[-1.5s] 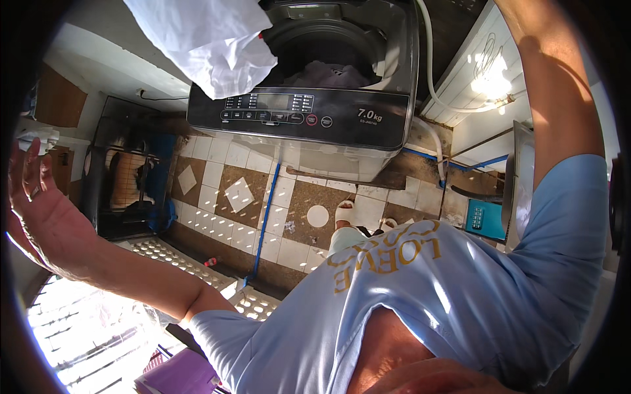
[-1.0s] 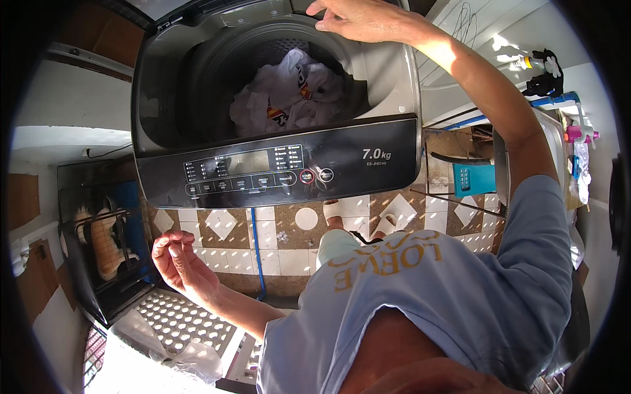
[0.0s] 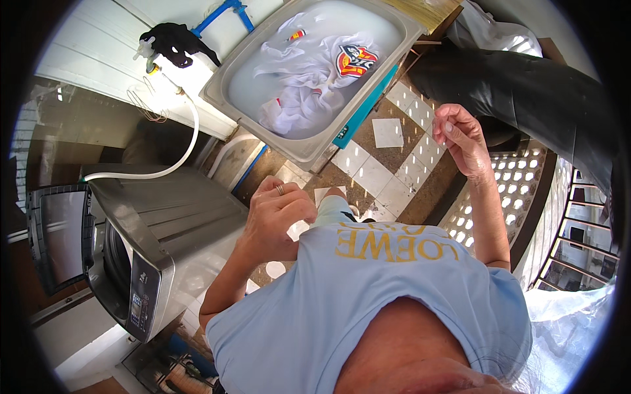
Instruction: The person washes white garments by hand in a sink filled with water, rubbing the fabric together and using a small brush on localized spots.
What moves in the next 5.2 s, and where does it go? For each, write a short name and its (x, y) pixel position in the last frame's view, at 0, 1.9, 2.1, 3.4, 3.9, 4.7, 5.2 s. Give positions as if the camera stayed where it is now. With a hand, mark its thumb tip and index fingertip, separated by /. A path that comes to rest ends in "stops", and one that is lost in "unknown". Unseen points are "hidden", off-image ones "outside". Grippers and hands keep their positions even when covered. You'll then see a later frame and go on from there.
white T-shirt with Dickies logo: (340, 59) (340, 59) (340, 59) (344, 54) (335, 34) (332, 49) (333, 55)
small cream tape tag: hidden hidden hidden (322, 41) (307, 22) (312, 30) (317, 15)
left hand: (308, 234)/(308, 222) (571, 150)/(552, 94) (323, 46)/(320, 52) (329, 45)/(323, 36) (311, 26)/(305, 22) (312, 33)/(310, 33) (309, 38)/(308, 36)

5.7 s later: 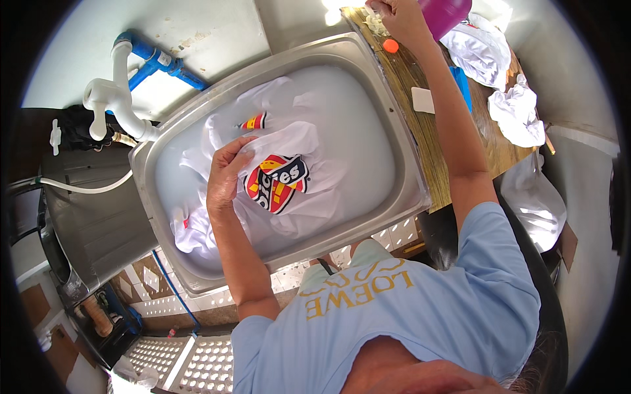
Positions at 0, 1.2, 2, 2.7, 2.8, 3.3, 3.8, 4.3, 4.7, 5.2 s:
white T-shirt with Dickies logo: (278, 179) (276, 181) (276, 180) (288, 163) (284, 180) (289, 178) (299, 161) (308, 171) (299, 176) (291, 162)
left hand: (251, 154)/(255, 138) (250, 157)/(255, 143) (340, 137)/(326, 149) (317, 97)/(307, 106) (309, 99)/(300, 107) (307, 97)/(302, 100) (294, 114)/(291, 118) (336, 95)/(329, 114) (321, 92)/(310, 107) (331, 94)/(320, 108)
right hand: (374, 4)/(373, 5) (290, 92)/(281, 93) (294, 122)/(286, 123) (318, 95)/(303, 101) (310, 99)/(298, 106) (312, 95)/(304, 108) (329, 85)/(326, 106) (328, 91)/(315, 97) (319, 92)/(307, 102) (330, 96)/(323, 107)

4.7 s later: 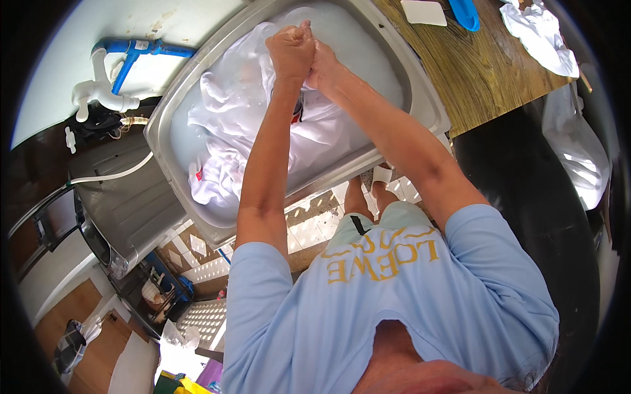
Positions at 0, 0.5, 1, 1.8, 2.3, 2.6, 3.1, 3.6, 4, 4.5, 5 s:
white T-shirt with Dickies logo: (306, 113) (295, 101) (280, 106) (287, 112) (282, 101) (295, 99) (293, 95) (297, 83) (290, 98) (279, 103) (280, 100)
left hand: (303, 26)/(297, 43) (313, 25)/(306, 41) (248, 27)/(253, 51) (288, 30)/(284, 47) (236, 42)/(244, 61) (272, 72)/(263, 78) (255, 32)/(280, 45) (310, 22)/(301, 41) (317, 25)/(309, 44) (255, 38)/(256, 58) (320, 28)/(311, 52)
right hand: (306, 28)/(295, 40) (318, 29)/(313, 41) (297, 29)/(288, 44) (293, 32)/(283, 47) (306, 14)/(303, 30) (304, 54)/(310, 48) (290, 36)/(284, 38) (296, 24)/(286, 36) (306, 18)/(290, 27) (287, 26)/(290, 44) (295, 30)/(287, 40)

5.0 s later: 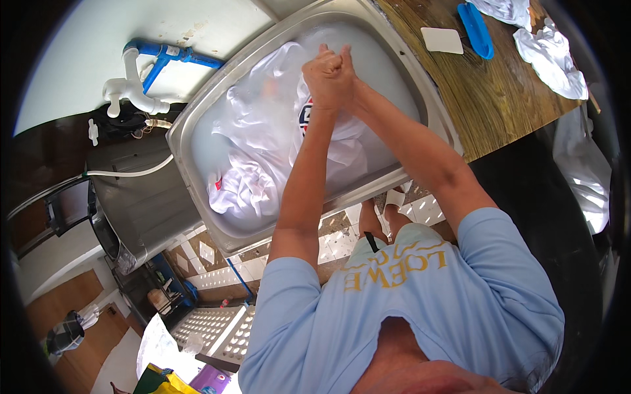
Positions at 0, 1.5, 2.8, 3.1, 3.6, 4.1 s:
white T-shirt with Dickies logo: (304, 118) (300, 119) (313, 130) (302, 132) (318, 132) (305, 126)
left hand: (346, 51)/(337, 74) (265, 106)/(269, 99) (301, 55)/(300, 71) (283, 60)/(284, 81) (311, 51)/(303, 74) (256, 80)/(268, 97)
right hand: (322, 51)/(314, 60) (314, 54)/(326, 48) (300, 65)/(292, 74) (304, 62)/(301, 75) (310, 58)/(299, 71) (325, 42)/(327, 58)

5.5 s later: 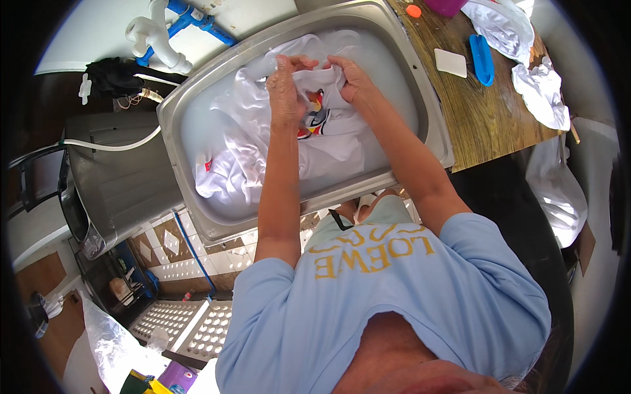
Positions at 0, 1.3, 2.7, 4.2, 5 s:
white T-shirt with Dickies logo: (315, 116) (305, 124) (312, 118) (319, 129) (308, 129)
left hand: (294, 59)/(310, 70) (342, 47)/(344, 71) (302, 100)/(304, 95) (334, 51)/(323, 63) (289, 149)/(274, 156)
right hand: (330, 55)/(323, 59) (324, 57)/(316, 60) (348, 32)/(347, 53) (333, 47)/(318, 57) (361, 91)/(365, 89)

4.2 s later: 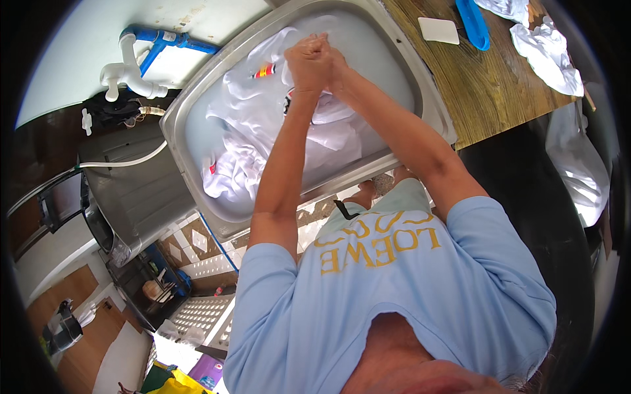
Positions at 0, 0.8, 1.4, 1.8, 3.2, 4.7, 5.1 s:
white T-shirt with Dickies logo: (315, 116) (304, 117) (296, 123) (275, 125) (345, 98) hidden (283, 71)
left hand: (317, 35)/(310, 49) (286, 140)/(273, 148) (241, 122)/(253, 118) (161, 156)/(172, 136) (318, 128)/(296, 120) unknown
right hand: (318, 31)/(304, 43) (353, 71)/(360, 69) (323, 78)/(318, 58) (346, 49)/(334, 34) outside unknown

